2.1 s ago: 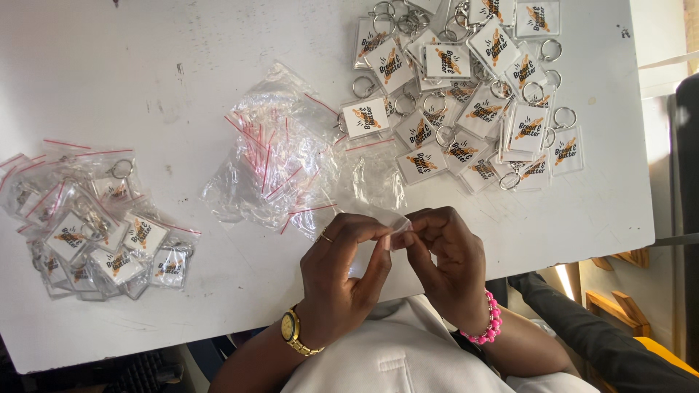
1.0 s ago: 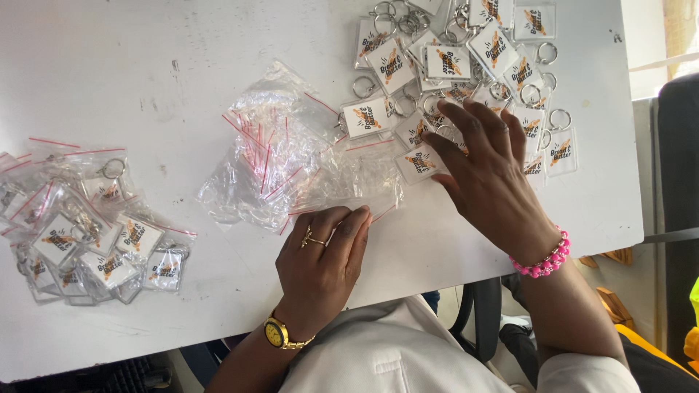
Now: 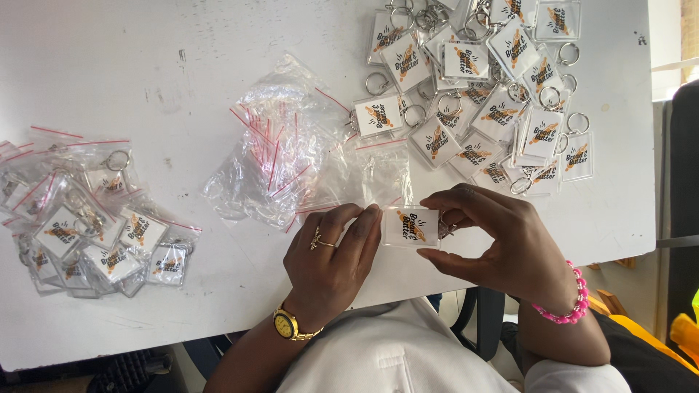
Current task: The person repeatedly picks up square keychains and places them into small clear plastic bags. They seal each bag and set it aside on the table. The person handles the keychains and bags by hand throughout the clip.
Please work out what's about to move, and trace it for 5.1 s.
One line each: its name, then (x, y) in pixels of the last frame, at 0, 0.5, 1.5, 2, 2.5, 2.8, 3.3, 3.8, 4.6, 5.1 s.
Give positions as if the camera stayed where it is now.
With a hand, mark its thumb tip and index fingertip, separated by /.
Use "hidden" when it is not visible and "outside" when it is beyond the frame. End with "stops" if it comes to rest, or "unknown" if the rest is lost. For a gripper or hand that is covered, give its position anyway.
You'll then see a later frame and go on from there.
square logo keychain: (412, 227) (396, 217) (384, 244) (389, 246) (392, 251) (396, 250) (406, 259) (416, 267) (404, 268) hidden
small clear zip bag: (363, 216) (370, 219) (384, 237) (387, 241) (390, 247) (394, 248) (406, 259) (425, 268) (409, 266) (433, 258)
left hand: (377, 214)/(374, 206) (381, 219)/(378, 210) (386, 235)/(385, 233) (390, 238)/(387, 238) (391, 252)/(395, 251) (392, 247)/(394, 242) (396, 254)/(400, 252) (401, 258)/(396, 260) (386, 268)/(384, 273) (408, 255)/(410, 255)
right hand: (424, 254)/(428, 206) (394, 239)/(408, 201) (433, 246)/(410, 247) (412, 256)/(432, 235) (403, 263)/(420, 248) (416, 251)/(417, 242) (423, 238)/(425, 241) (448, 239)/(452, 250) (433, 256)/(433, 252) (458, 250)/(457, 252)

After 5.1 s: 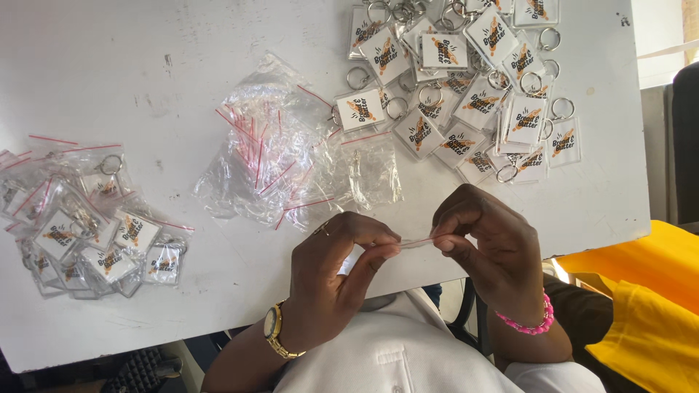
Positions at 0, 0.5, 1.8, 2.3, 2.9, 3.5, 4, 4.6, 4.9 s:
square logo keychain: hidden hidden (410, 234) (362, 236) (278, 251) (214, 267) (115, 259) (130, 258) (111, 260)
small clear zip bag: (413, 245) (427, 247) (411, 229) (361, 231) (271, 248) (201, 258) (95, 254) (114, 249) (104, 249)
left hand: (388, 243)/(389, 242) (418, 246)/(420, 252) (389, 251)/(393, 230) (330, 256)/(321, 245) (221, 282)/(215, 279) (164, 293)/(152, 280) (63, 286)/(59, 285) (135, 271)/(95, 272) (2, 359)/(86, 252)
right hand: (438, 236)/(439, 239) (437, 252)/(439, 255) (440, 209)/(430, 210) (369, 240)/(373, 234) (279, 268)/(284, 275) (217, 288)/(230, 289) (185, 297)/(182, 286) (188, 293)/(185, 283) (181, 302)/(184, 281)

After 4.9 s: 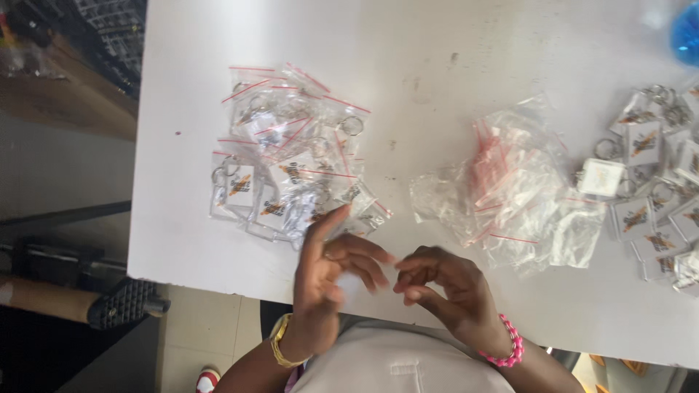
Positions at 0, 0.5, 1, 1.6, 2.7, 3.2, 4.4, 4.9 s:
square logo keychain: (632, 217) (632, 217) (632, 217) (632, 217) (632, 217) (632, 217) (688, 274) (590, 302)
small clear zip bag: hidden hidden (512, 232) (622, 297) (616, 287) (618, 288) (576, 256) (571, 267)
left hand: (332, 298)/(347, 209) (500, 250)/(509, 223) (508, 239)/(525, 227) (609, 314)/(639, 295) (602, 301)/(627, 288) (596, 296)/(616, 289) (576, 265)/(581, 271) (584, 281)/(587, 286)
right hand: (407, 290)/(399, 268) (559, 255)/(592, 239) (570, 294)/(583, 269) (602, 312)/(595, 293) (601, 292)/(604, 297) (598, 297)/(603, 304) (695, 288)/outside (599, 312)/(605, 317)

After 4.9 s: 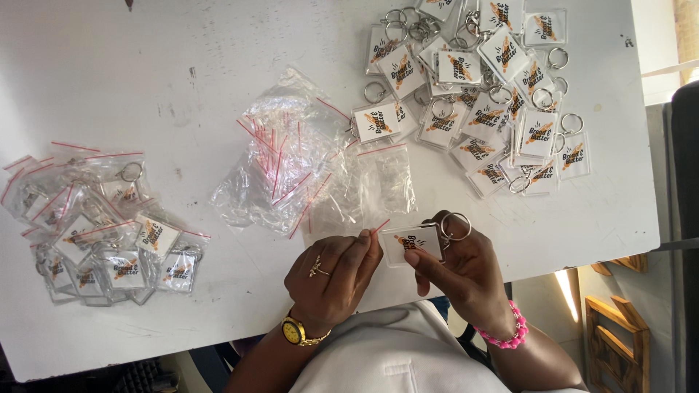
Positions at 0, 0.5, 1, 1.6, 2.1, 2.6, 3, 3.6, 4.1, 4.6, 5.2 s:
square logo keychain: (412, 245) (411, 230) (393, 234) (399, 238) (392, 256) (399, 256) (406, 256) (415, 256) (422, 263) (423, 266) (400, 242)
small clear zip bag: (349, 224) (356, 222) (360, 222) (373, 228) (396, 237) (412, 274) (415, 265) (419, 254) (423, 260) (424, 261) (406, 238)
left hand: (373, 231)/(366, 237) (388, 235)/(382, 230) (383, 241)/(382, 234) (390, 243)/(385, 238) (397, 248)/(397, 249) (406, 279)/(407, 278) (403, 266)/(404, 266) (398, 259)/(407, 270) (401, 262)/(412, 272) (407, 263)/(403, 250) (359, 258)/(358, 260)
right hand: (408, 254)/(422, 256) (398, 240)/(416, 242) (409, 245)/(396, 254) (414, 255)/(423, 247) (415, 267)/(434, 258) (430, 258)/(429, 256) (427, 266)/(432, 263) (430, 273)/(436, 263) (439, 267)/(437, 269) (457, 252)/(454, 252) (435, 234)/(439, 227)

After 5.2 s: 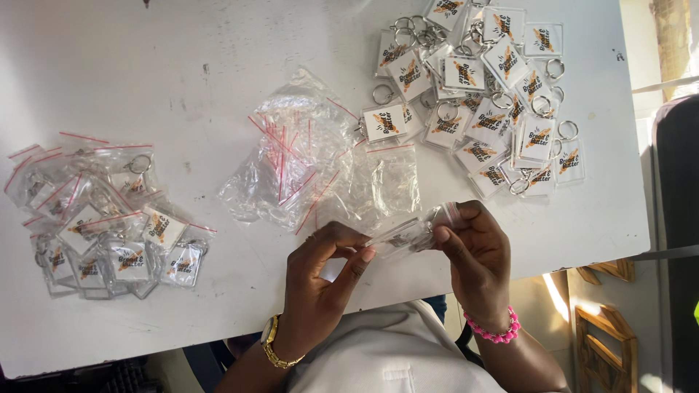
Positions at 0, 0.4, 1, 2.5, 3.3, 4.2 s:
square logo keychain: (406, 237) (363, 254) (314, 263) (160, 278) (75, 236) (75, 236)
small clear zip bag: (413, 233) (374, 251) (321, 260) (163, 275) (85, 234) (85, 234)
left hand: (368, 250)/(367, 252) (328, 254)/(332, 242) (255, 268)/(261, 259) (113, 299)/(111, 293) (27, 261)/(18, 249) (253, 216)/(233, 196)
right hand: (440, 230)/(443, 224) (398, 246)/(397, 240) (351, 246)/(355, 245) (217, 276)/(216, 269) (227, 254)/(228, 249) (360, 190)/(359, 187)

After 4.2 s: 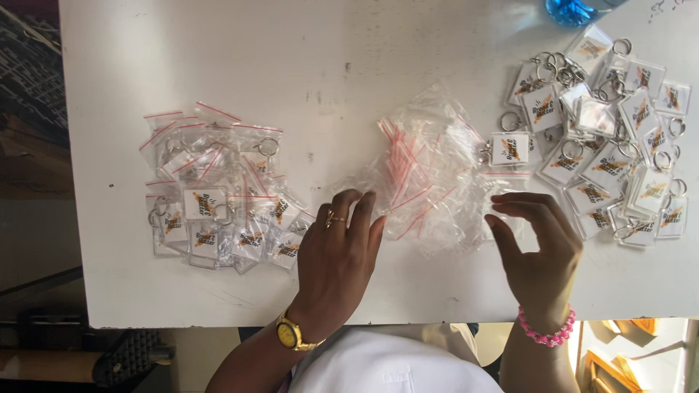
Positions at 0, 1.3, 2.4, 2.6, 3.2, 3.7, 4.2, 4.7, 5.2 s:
small clear zip bag: hidden (582, 287) (550, 275) (557, 263) (554, 270) (551, 270) (545, 270) (540, 271) (572, 265)
left hand: (383, 217)/(372, 195) (577, 303)/(591, 295) (544, 291)/(549, 278) (555, 297)/(570, 273) (555, 288)/(541, 264) (549, 286)/(535, 263) (538, 283)/(533, 269) (554, 290)/(553, 299) (550, 284)/(550, 278)
right hand: (490, 211)/(495, 209) (579, 313)/(575, 293) (549, 297)/(561, 281) (563, 295)/(571, 274) (549, 298)/(570, 274) (550, 294)/(570, 276) (549, 289)/(566, 275) (554, 289)/(550, 275) (564, 291)/(560, 280)

